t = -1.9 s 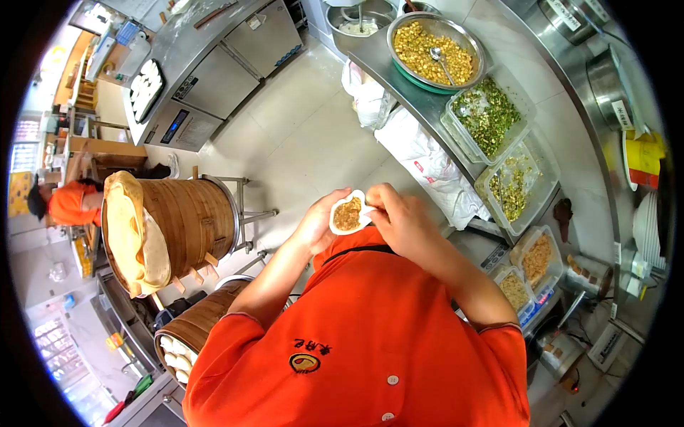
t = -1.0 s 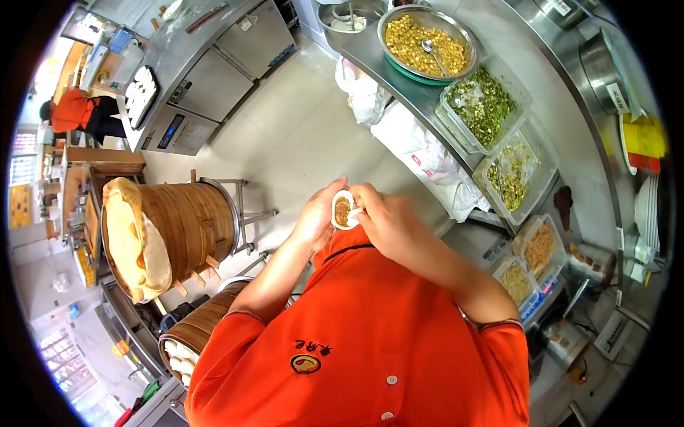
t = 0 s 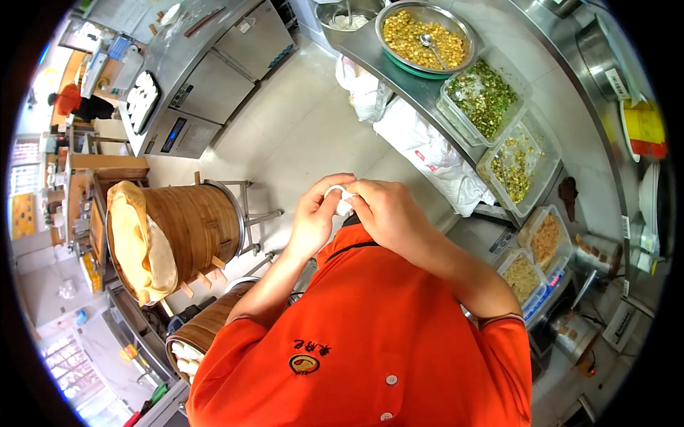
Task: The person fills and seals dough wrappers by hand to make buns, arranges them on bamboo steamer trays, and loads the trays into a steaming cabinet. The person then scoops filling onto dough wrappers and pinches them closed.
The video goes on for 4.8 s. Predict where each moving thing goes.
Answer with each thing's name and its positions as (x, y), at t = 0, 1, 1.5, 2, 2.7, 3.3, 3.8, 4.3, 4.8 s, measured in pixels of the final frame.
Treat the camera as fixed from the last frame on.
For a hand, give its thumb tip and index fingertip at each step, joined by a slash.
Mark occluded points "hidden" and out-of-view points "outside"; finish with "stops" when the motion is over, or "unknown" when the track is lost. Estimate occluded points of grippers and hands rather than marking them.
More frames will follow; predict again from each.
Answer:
hand-pleated filled bun: (341, 201) (351, 210) (359, 212) (353, 209) (318, 242) (216, 376) (212, 370) stops
bamboo steamer tray of round buns: (187, 361) (187, 361) (187, 361) (187, 361) (187, 361) (187, 361) (187, 361) (187, 361) (200, 377)
wheeled stack of bamboo steamers: (217, 322) (217, 322) (217, 322) (217, 322) (217, 322) (217, 322) (227, 335) (234, 343) (240, 349)
wheeled steamer stack topped with yellow liners: (172, 237) (172, 237) (172, 237) (172, 237) (172, 237) (172, 237) (172, 237) (172, 237) (155, 242)
left hand: (340, 194)/(353, 184) (336, 177)/(360, 196) (344, 177)/(369, 197) (338, 176)/(356, 192) (284, 227)/(299, 226) (228, 405)/(221, 395) (244, 421)/(239, 414) outside/(237, 421) (243, 408)/(249, 407)
right hand: (355, 196)/(354, 192) (369, 205)/(370, 200) (377, 212)/(373, 200) (359, 216)/(357, 203) (300, 258)/(284, 252) (202, 394)/(198, 398) (203, 383)/(194, 383) (198, 387)/(190, 386) (161, 313)/(147, 317)

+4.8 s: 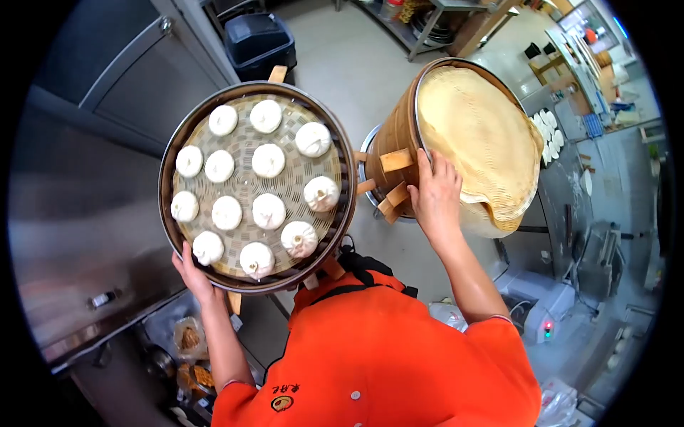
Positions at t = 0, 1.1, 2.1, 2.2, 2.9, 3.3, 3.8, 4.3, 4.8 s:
bamboo steamer tray of round buns: (258, 186) (248, 185) (247, 166) stops
wheeled stack of bamboo steamers: (310, 272) (259, 256) (230, 232) (230, 231) (217, 209) stops
wheeled steamer stack topped with yellow liners: (457, 147) (435, 207) (396, 240) stops
stainless steel cabinet door: (91, 240) (91, 240) (89, 286) (101, 247) (47, 167) stops
bamboo steamer tray of round and leaf-shaped buns: hidden hidden hidden (117, 278) (117, 278) (117, 278) (116, 280) (140, 260) (149, 262)
left hand: (184, 244)/(182, 238) (190, 239)/(194, 231) (143, 304)/(124, 298) (153, 286)/(140, 272) (154, 302)/(144, 292) (175, 343)/(172, 340) (158, 310)/(157, 309) (156, 297)/(163, 296) (167, 309)/(166, 303)
right hand: (419, 184)/(426, 149) (422, 264)/(420, 243) (228, 274)/(227, 270) (231, 273)/(229, 269) (162, 296)/(160, 289) (131, 247)/(123, 241) (132, 257)/(133, 256) (169, 249)/(171, 245) (196, 281)/(197, 277)

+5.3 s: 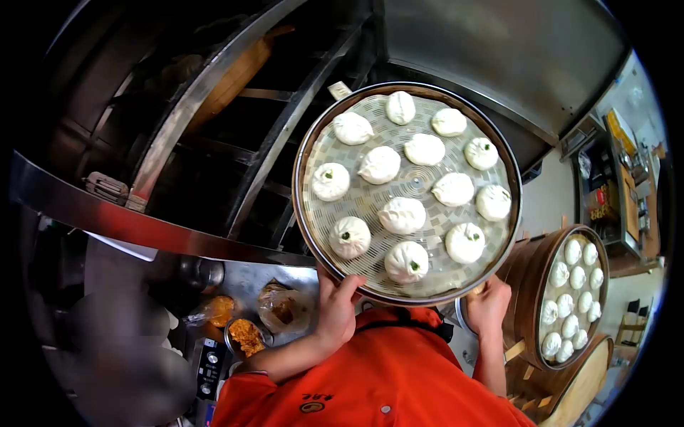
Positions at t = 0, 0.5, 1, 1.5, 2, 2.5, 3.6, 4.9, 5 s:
bamboo steamer tray of round and leaf-shaped buns: (407, 192) (296, 114) (265, 102) (261, 100) (260, 115) hidden hidden hidden hidden
bamboo steamer tray of large risen buns: (219, 80) (219, 80) (219, 80) (219, 80) (215, 78) (312, 67) (321, 75) hidden hidden
left hand: (362, 279)/(341, 249) (379, 221)/(361, 195) (325, 114)/(304, 101) (276, 111)/(268, 113) (330, 141)/(312, 120) (354, 73)/(339, 40) (285, 100)/(264, 80) unknown
right hand: (472, 284)/(478, 282) (387, 134)/(388, 127) (291, 38)/(285, 26) (269, 43)/(260, 34) (291, 52)/(289, 48) (438, 72)/(442, 66) (452, 79)/(451, 65) unknown

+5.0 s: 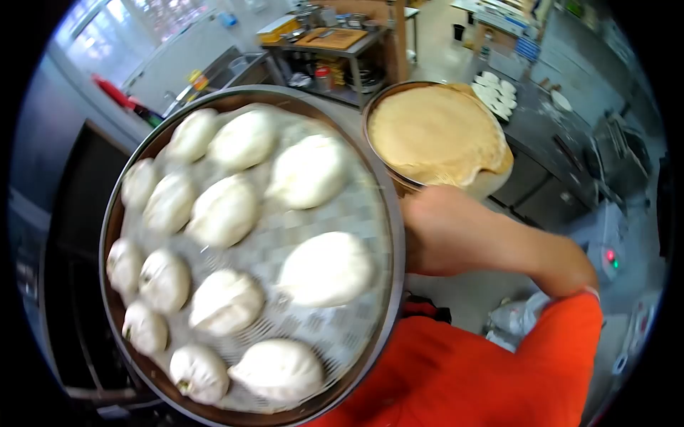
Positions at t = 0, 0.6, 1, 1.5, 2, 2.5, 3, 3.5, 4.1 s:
bamboo steamer tray of large risen buns: (252, 256) (502, 126) (550, 84) (518, 44) (480, 26) (432, 20) (403, 29) (392, 34) (309, 16)
left hand: (258, 230)/(284, 207) (524, 160)/(535, 163) (546, 110)/(552, 114) (519, 77)/(525, 81) (481, 59)/(484, 62) (438, 44)/(440, 46) (418, 37)/(419, 38) (402, 34)/(402, 35) (289, 12)/(294, 11)
right hand: (409, 249)/(413, 234) (595, 192)/(598, 179) (618, 142)/(619, 130) (583, 77)/(583, 69) (537, 46)/(534, 43) (489, 29)/(487, 27) (451, 26)/(449, 26) (431, 23)/(428, 23) (347, 7)/(347, 7)

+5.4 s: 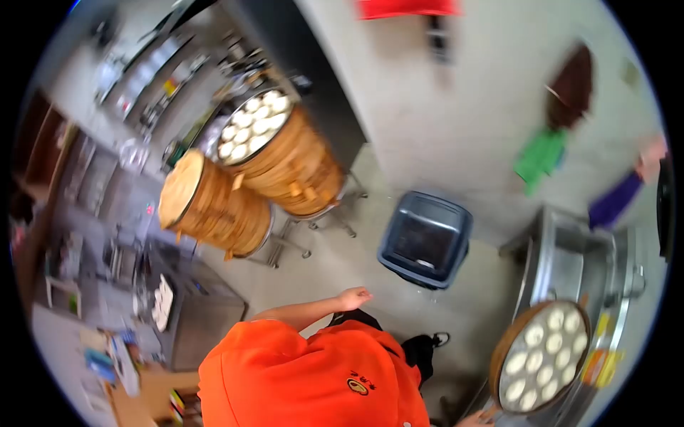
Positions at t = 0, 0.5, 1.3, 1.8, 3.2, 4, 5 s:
bamboo steamer tray of round buns: (254, 127) (254, 127) (259, 129) (270, 132) (369, 114) (391, 86) hidden
wheeled stack of bamboo steamers: (297, 171) (297, 171) (275, 183) (300, 172) (282, 133) stops
wheeled steamer stack topped with yellow liners: (212, 205) (212, 205) (195, 188) (204, 200) stops
bamboo steamer tray of large risen buns: (541, 358) (530, 346) stops
left hand: (370, 296)/(368, 297) (209, 200)/(197, 190) (193, 190)/(183, 183) (244, 159)/(245, 162) (331, 120)/(332, 118) (374, 101)/(372, 102) (309, 109)/(310, 110)
right hand: (484, 410)/(497, 420) (292, 171)/(304, 165) (278, 126)/(296, 123) (301, 111)/(318, 112) (396, 144)/(402, 142) (415, 116)/(414, 125) (403, 94)/(401, 95)

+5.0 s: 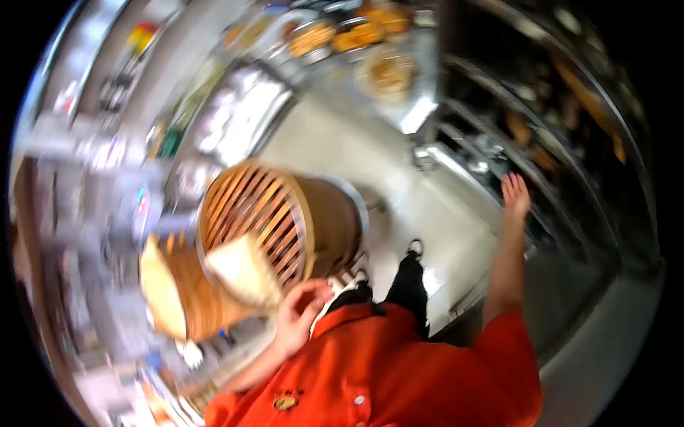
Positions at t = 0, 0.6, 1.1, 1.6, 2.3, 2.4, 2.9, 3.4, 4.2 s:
wheeled stack of bamboo steamers: (276, 235) (271, 236) (275, 232) (267, 239) (274, 247) (309, 235) (256, 281) (169, 285) (169, 285)
wheeled steamer stack topped with yellow liners: (182, 290) (182, 290) (182, 290) (182, 290) (182, 290) (182, 290) (167, 290) (157, 278) (172, 263)
stainless steel cabinet door: (582, 320) (537, 390) outside (547, 291) (151, 307) stops
left hand: (320, 302)/(324, 287) (226, 293)/(220, 282) (233, 293)/(220, 279) (232, 299)/(219, 284) (264, 324)/(250, 305) (257, 336)/(251, 314) (178, 313)/(169, 314) (170, 297)/(164, 298) (150, 271)/(155, 278)
right hand: (522, 181)/(516, 173) (424, 361)/(432, 363) (390, 325)/(417, 313) (502, 174)/(497, 176) (308, 277)/(333, 248) (347, 273)/(363, 246) (220, 240)/(213, 217) (142, 265)/(134, 245) (140, 226)/(144, 224)

